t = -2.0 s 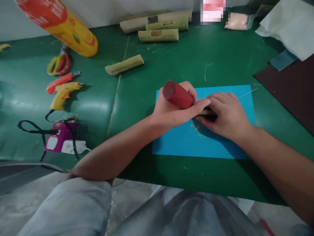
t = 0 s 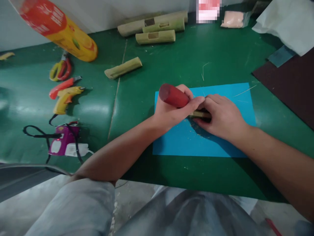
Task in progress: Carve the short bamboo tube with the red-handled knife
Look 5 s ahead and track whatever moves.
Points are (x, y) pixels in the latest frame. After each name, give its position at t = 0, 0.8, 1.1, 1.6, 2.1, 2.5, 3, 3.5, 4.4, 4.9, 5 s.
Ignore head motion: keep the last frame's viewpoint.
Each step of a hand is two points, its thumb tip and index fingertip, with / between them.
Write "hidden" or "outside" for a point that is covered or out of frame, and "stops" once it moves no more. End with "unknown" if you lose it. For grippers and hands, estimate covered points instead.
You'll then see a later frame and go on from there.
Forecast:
red-handled carving knife: (177, 98) (173, 102) (171, 105) (171, 96) (174, 97) (178, 103) (182, 105) (183, 107) (170, 102) (179, 102) (181, 103)
short thin bamboo tube: (193, 114) (194, 114) (195, 114) (192, 115) (194, 115) (201, 115) (201, 115) (202, 116) (194, 114) (198, 114) (199, 115)
left hand: (210, 97)/(190, 103) (198, 99)/(191, 111) (197, 101)/(191, 111) (199, 96)/(195, 99) (202, 113)/(195, 106) (202, 118)/(200, 109) (203, 119)/(204, 111) (204, 120)/(204, 113) (200, 112)/(188, 109) (202, 112)/(199, 106) (203, 115)/(201, 106)
right hand: (196, 116)/(199, 114) (193, 118)/(196, 114) (193, 118)/(197, 115) (196, 117)/(197, 114) (198, 116)/(199, 112) (199, 116)/(203, 114) (199, 116)/(206, 114) (200, 116)/(207, 114) (198, 116)/(201, 113) (198, 116)/(204, 112) (199, 116)/(206, 113)

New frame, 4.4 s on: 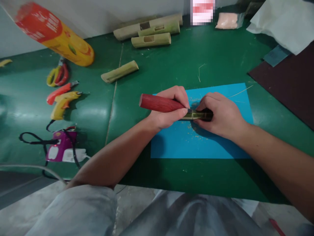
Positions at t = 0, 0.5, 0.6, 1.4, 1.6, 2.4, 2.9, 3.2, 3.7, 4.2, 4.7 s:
red-handled carving knife: (166, 105) (175, 105) (177, 106) (173, 107) (167, 105) (179, 108) (179, 107) (180, 108) (174, 108) (180, 107) (180, 109)
short thin bamboo tube: (191, 115) (195, 116) (197, 116) (194, 116) (192, 115) (201, 116) (201, 116) (201, 116) (194, 116) (202, 116) (201, 116)
left hand: (195, 114)/(184, 111) (198, 114)/(196, 108) (199, 117)/(197, 108) (199, 116)/(192, 111) (196, 113)/(187, 110) (201, 118)/(199, 110) (202, 120)/(200, 109) (202, 118)/(200, 112) (199, 115)/(193, 112) (203, 119)/(201, 110) (202, 117)/(198, 112)
right hand: (196, 118)/(199, 115) (196, 117)/(201, 114) (196, 117)/(203, 114) (196, 118)/(200, 114) (196, 118)/(199, 114) (197, 117)/(204, 114) (197, 117)/(205, 114) (197, 117)/(205, 114) (197, 118)/(201, 115) (197, 117)/(206, 114) (197, 118)/(204, 114)

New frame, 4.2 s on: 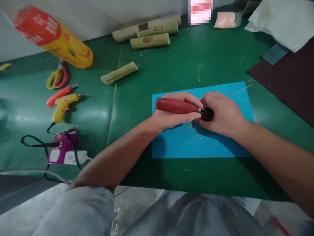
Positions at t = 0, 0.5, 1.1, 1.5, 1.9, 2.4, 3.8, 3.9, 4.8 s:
red-handled carving knife: (181, 107) (180, 109) (166, 103) (177, 105) (174, 107) (168, 103) (174, 105) (174, 106) (166, 103)
short thin bamboo tube: (202, 115) (201, 116) (192, 115) (198, 115) (196, 115) (193, 115) (196, 116) (196, 116) (192, 115)
left hand: (203, 118)/(201, 109) (202, 117)/(198, 112) (193, 107)/(187, 107) (200, 115)/(198, 108) (199, 115)/(194, 112) (196, 108)/(190, 106) (199, 114)/(195, 110) (200, 113)/(194, 111) (195, 109)/(188, 109)

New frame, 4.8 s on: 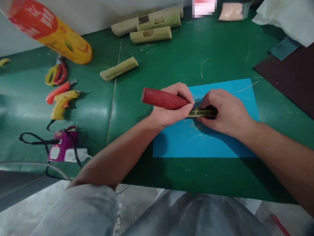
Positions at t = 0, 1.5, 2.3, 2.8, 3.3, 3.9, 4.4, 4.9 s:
red-handled carving knife: (168, 100) (168, 99) (167, 99) (168, 100) (169, 100) (174, 104) (170, 99) (175, 102)
left hand: (198, 108)/(191, 106) (197, 105)/(192, 105) (198, 106)/(190, 107) (199, 107)/(192, 108) (200, 108)/(193, 108) (200, 113)/(199, 110) (199, 109)/(193, 107) (201, 114)/(196, 108)

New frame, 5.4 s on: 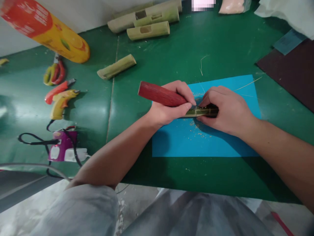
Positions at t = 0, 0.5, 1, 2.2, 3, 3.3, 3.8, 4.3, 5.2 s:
red-handled carving knife: (167, 96) (168, 102) (168, 100) (165, 104) (154, 88) (166, 86) (168, 67) (223, 37) (234, 81)
short thin bamboo tube: (194, 113) (196, 114) (195, 114) (195, 114) (194, 111) (205, 112) stops
left hand: (198, 108)/(191, 104) (198, 114)/(191, 111) (197, 111)/(192, 106) (198, 106)/(191, 111) (196, 85)/(187, 80) (216, 105)/(203, 74) (208, 78)/(201, 70) (167, 53)/(183, 50) (191, 99)/(198, 97)
right hand: (199, 113)/(202, 111) (199, 115)/(203, 111) (199, 115)/(202, 111) (197, 116)/(202, 112) (216, 104)/(212, 92) (202, 120)/(201, 92) (185, 107)/(176, 82) (194, 82)/(204, 49) (211, 98)/(217, 85)

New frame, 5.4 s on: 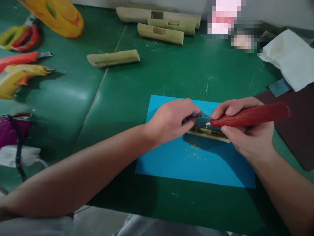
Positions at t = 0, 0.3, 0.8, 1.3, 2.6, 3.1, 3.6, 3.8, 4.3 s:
red-handled carving knife: (244, 117) (245, 117) (247, 121) (250, 133) (250, 128) (248, 130) (249, 130) (249, 130) (250, 133)
left hand: (191, 116)/(198, 119) (191, 116)/(197, 120) (193, 116)/(198, 120) (194, 117)/(199, 121) (194, 116)/(199, 121) (194, 117)/(199, 121) (194, 117)/(200, 121) (194, 117)/(200, 121) (198, 118)/(199, 122)
right hand: (218, 127)/(226, 117) (217, 126)/(228, 118) (215, 129)/(227, 123) (214, 126)/(218, 135) (217, 123)/(217, 125) (217, 125)/(214, 126) (216, 126)/(216, 127) (216, 125)/(215, 128) (215, 124)/(220, 132)

